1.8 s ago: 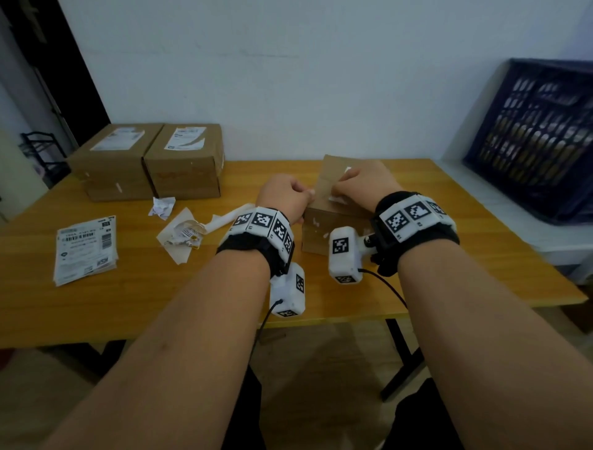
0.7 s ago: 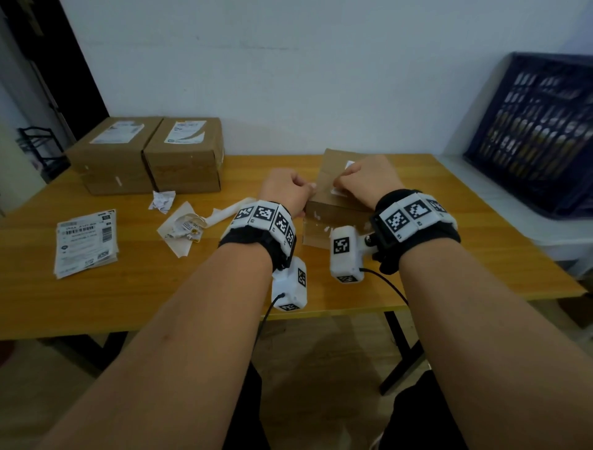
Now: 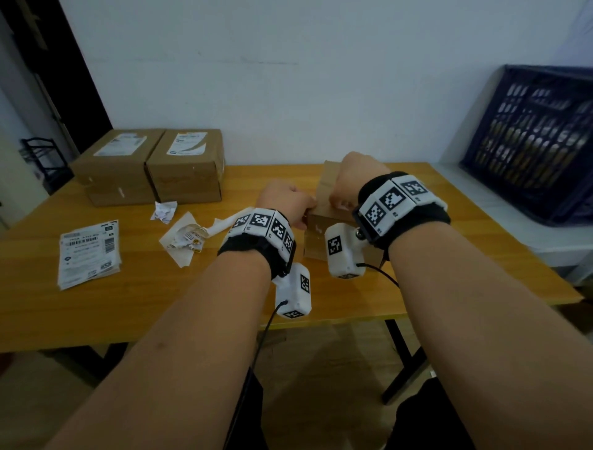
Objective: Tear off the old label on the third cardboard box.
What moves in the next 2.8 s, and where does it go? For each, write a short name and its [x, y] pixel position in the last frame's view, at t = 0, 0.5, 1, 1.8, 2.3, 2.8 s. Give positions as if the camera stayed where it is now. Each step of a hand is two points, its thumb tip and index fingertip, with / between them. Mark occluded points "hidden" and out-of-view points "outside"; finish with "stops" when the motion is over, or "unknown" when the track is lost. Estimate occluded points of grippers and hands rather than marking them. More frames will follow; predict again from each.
right hand: [340, 198]/[346, 194] [334, 203]/[344, 193] [338, 200]/[347, 197] [333, 197]/[342, 195] [337, 196]/[352, 195] [353, 182]/[354, 191]

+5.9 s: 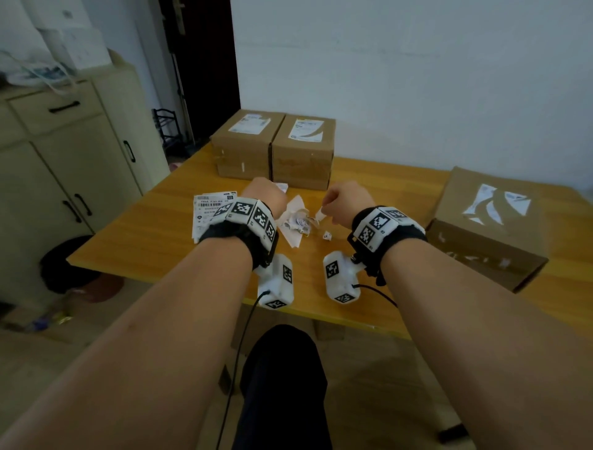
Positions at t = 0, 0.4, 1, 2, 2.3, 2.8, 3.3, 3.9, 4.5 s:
cardboard box with torn label remnants: [489, 227] [489, 227] [497, 232] [482, 219] [483, 217] [479, 211] stops
right hand: [326, 205]/[322, 208] [381, 182]/[367, 183] [545, 208]/[519, 216] [550, 210]/[526, 222] [519, 215]/[493, 213] [490, 207]/[485, 213] [489, 200]/[511, 205] [491, 204]/[495, 209] [501, 197]/[491, 203]

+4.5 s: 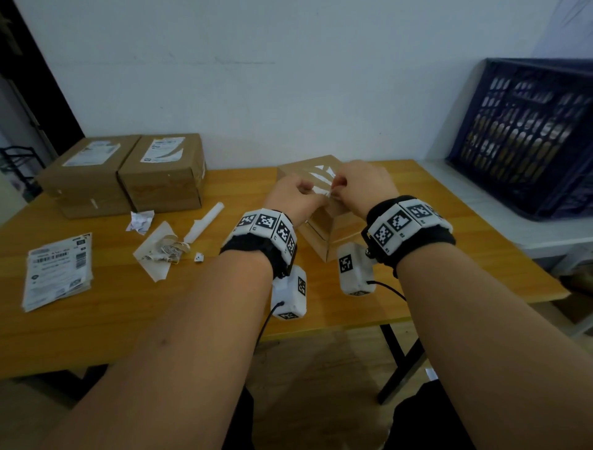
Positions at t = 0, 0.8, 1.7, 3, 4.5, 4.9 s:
cardboard box with torn label remnants: [322, 204] [342, 211] [350, 218] [345, 222] [344, 223] [327, 221]
left hand: [326, 195]/[315, 184] [321, 198]/[320, 181] [317, 191]/[330, 188] [125, 245]/[135, 245] [318, 209]/[322, 203] [285, 193]/[292, 186]
right hand: [336, 184]/[333, 191] [342, 187]/[340, 192] [374, 177]/[367, 181] [170, 237]/[171, 245] [373, 204]/[356, 206] [333, 203]/[335, 206]

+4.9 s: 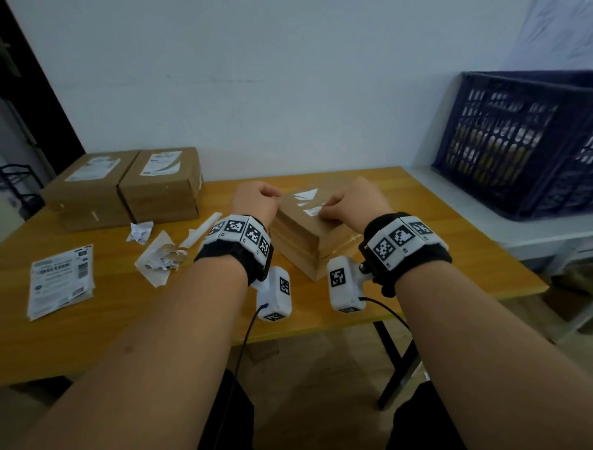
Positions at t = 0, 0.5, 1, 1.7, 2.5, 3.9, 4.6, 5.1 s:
right hand: [323, 208]/[325, 211] [304, 206]/[315, 207] [310, 201]/[318, 202] [306, 210]/[314, 209] [301, 207]/[319, 204] [298, 213]/[305, 208] [305, 202]/[307, 209] [303, 201]/[303, 204]

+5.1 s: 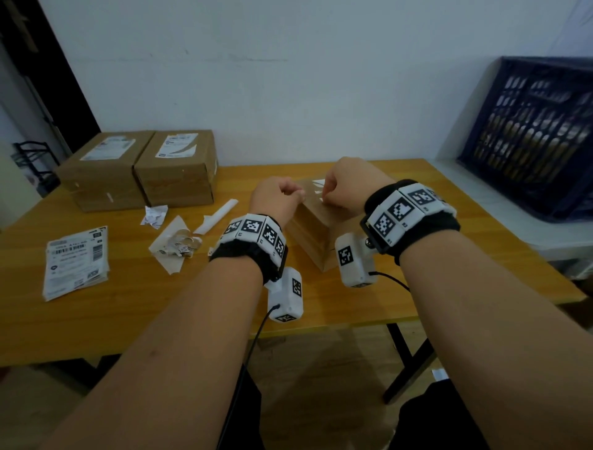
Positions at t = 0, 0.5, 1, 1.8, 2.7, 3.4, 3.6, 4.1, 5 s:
cardboard box with torn label remnants: [328, 219] [330, 219] [329, 218] [334, 217] [349, 207] [342, 206] [339, 205] [335, 208] [323, 210]
clear tape strip with label bits: hidden [325, 196] [330, 193] [349, 192] [393, 178] [417, 174] [391, 184] hidden hidden
left hand: [303, 189]/[306, 190] [304, 189]/[305, 188] [304, 188]/[306, 190] [303, 187]/[306, 189] [342, 191]/[341, 200] [331, 186]/[331, 191] [363, 196]/[359, 201] [344, 199]/[358, 201] [343, 198]/[348, 195]
right hand: [325, 191]/[324, 195] [334, 184]/[334, 195] [344, 193]/[342, 203] [359, 187]/[362, 190] [416, 173]/[409, 171] [438, 172]/[433, 168] [420, 187]/[402, 172] [368, 186]/[372, 190] [382, 185]/[369, 186]

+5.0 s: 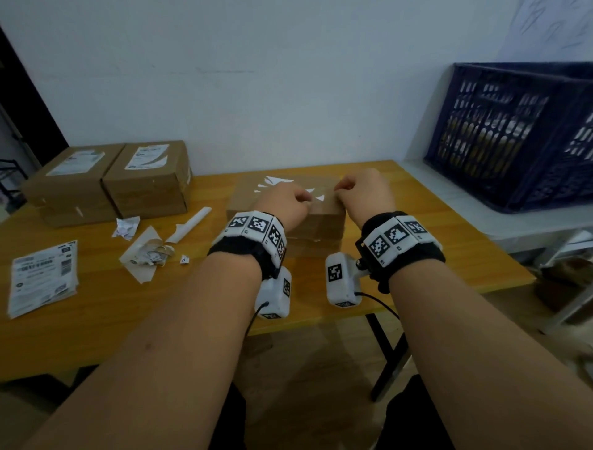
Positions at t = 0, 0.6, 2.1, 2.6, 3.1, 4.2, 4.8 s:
left hand: [308, 200]/[314, 197] [305, 206]/[309, 199] [307, 204]/[305, 200] [301, 200]/[275, 197] [276, 191]/[271, 199] [280, 202]/[273, 192] [282, 203]/[274, 195]
right hand: [344, 186]/[333, 187] [323, 194]/[324, 201] [325, 189]/[332, 200] [332, 194]/[328, 203] [339, 190]/[320, 191] [284, 198]/[289, 202] [289, 198]/[293, 202]

